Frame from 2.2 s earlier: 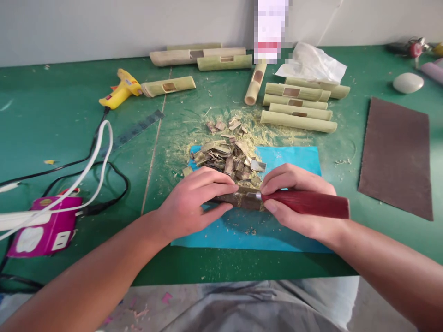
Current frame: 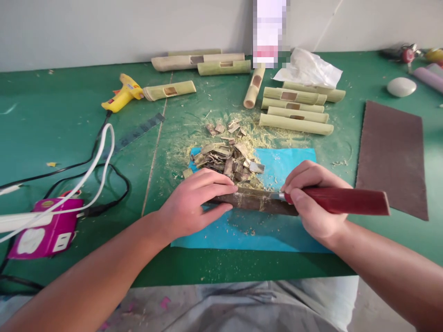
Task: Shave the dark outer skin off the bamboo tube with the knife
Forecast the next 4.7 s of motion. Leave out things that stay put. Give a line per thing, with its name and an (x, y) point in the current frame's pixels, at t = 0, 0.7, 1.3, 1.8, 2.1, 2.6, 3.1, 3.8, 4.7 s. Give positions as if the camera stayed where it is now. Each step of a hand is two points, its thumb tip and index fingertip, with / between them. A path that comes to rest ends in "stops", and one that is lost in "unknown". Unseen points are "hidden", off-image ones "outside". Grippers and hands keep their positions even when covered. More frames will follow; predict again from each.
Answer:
knife with red wooden handle: (325, 199) (284, 200) (310, 197) (286, 197) (284, 199) (301, 197) (287, 198) (292, 202) (302, 207)
right hand: (288, 189)/(294, 202) (257, 206)/(257, 202) (275, 191)/(281, 197) (256, 204)/(260, 198) (256, 204)/(256, 199) (271, 194)/(273, 195) (258, 202)/(259, 198) (260, 205)/(260, 204) (266, 204)/(267, 206)

